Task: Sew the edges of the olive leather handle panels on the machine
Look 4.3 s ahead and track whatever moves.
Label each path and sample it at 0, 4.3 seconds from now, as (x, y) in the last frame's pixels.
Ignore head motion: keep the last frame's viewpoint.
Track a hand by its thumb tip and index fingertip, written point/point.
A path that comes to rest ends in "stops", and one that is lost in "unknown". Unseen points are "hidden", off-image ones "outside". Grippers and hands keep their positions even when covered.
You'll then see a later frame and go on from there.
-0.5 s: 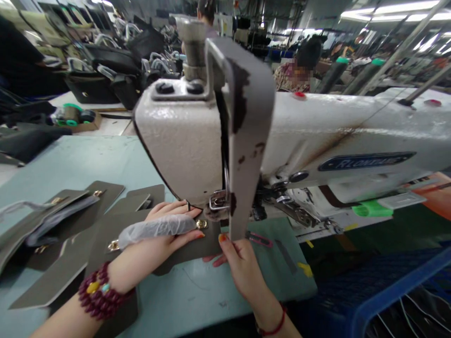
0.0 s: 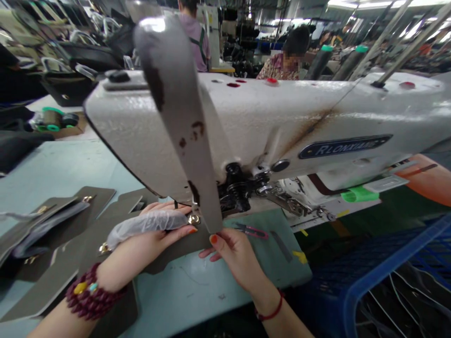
narrow olive leather panel with wrapped handle: (159, 242) (141, 250)
left hand: (189, 229)/(191, 219) (201, 216)/(203, 228)

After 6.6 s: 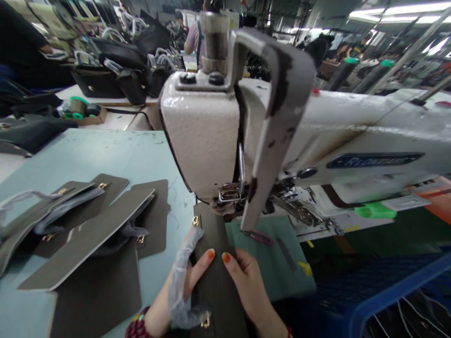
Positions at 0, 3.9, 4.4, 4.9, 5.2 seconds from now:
narrow olive leather panel with wrapped handle: (214, 277) (190, 220) (191, 221) (199, 232) (206, 233)
right hand: (225, 253)/(220, 267) (213, 214)/(205, 228) (211, 216)/(204, 228) (213, 221)/(212, 234) (217, 221)/(215, 233)

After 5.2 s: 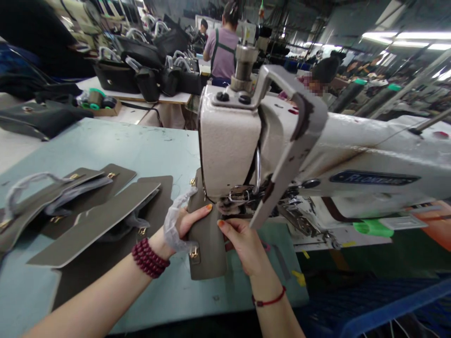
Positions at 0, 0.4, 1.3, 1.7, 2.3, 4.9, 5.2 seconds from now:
narrow olive leather panel with wrapped handle: (207, 230) (206, 226) (207, 220) (207, 220) (210, 224) (200, 224) (206, 222)
left hand: (214, 207)/(217, 200) (216, 210)/(219, 207) (216, 204)/(219, 196) (215, 204)/(219, 198) (218, 210)/(215, 200) (199, 204)/(199, 192) (211, 240)/(217, 249)
right hand: (220, 220)/(216, 231) (219, 220)/(216, 233) (220, 214)/(224, 234) (219, 216)/(219, 234) (229, 215)/(232, 228) (220, 233)/(216, 250) (222, 237)/(217, 256)

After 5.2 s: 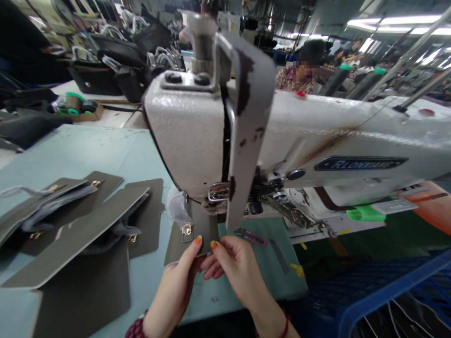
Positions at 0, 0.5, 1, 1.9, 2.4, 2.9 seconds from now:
narrow olive leather panel with wrapped handle: (196, 223) (192, 220) (188, 209) (181, 202) (176, 204) (166, 212)
left hand: (201, 242)/(210, 250) (206, 239)/(208, 242) (206, 224)/(206, 228) (204, 212)/(205, 219) (176, 245)/(178, 232) (189, 226)/(198, 209)
right hand: (212, 238)/(210, 258) (213, 238)/(208, 256) (212, 221)/(206, 236) (214, 229)/(209, 244) (218, 223)/(210, 236) (203, 217)/(202, 238)

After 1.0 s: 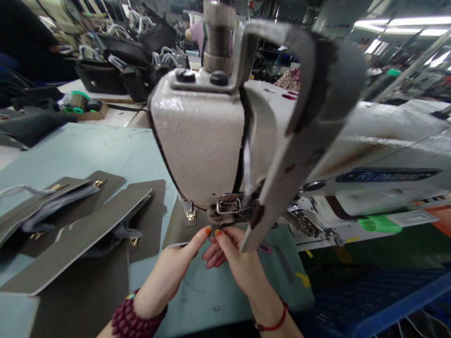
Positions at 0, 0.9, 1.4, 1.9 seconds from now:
narrow olive leather panel with wrapped handle: (192, 214) (184, 207) (179, 208) (168, 216)
left hand: (210, 231)/(210, 234) (208, 218)/(209, 224) (178, 251)/(181, 237) (193, 233)/(202, 215)
right hand: (217, 228)/(210, 243) (218, 237)/(213, 252) (222, 230)/(214, 243) (207, 223)/(205, 245)

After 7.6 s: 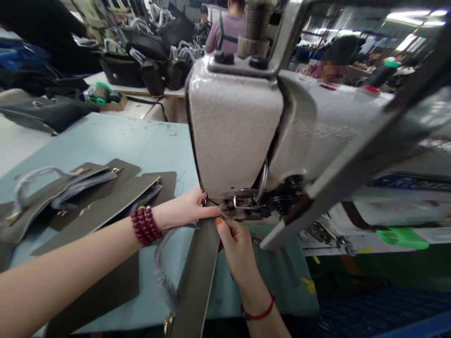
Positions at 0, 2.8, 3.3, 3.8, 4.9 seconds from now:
narrow olive leather panel with wrapped handle: (196, 277) (212, 273) (189, 278) (173, 287) (192, 189)
wide olive leather panel with wrapped handle: (102, 210) (102, 210) (102, 210) (102, 210) outside

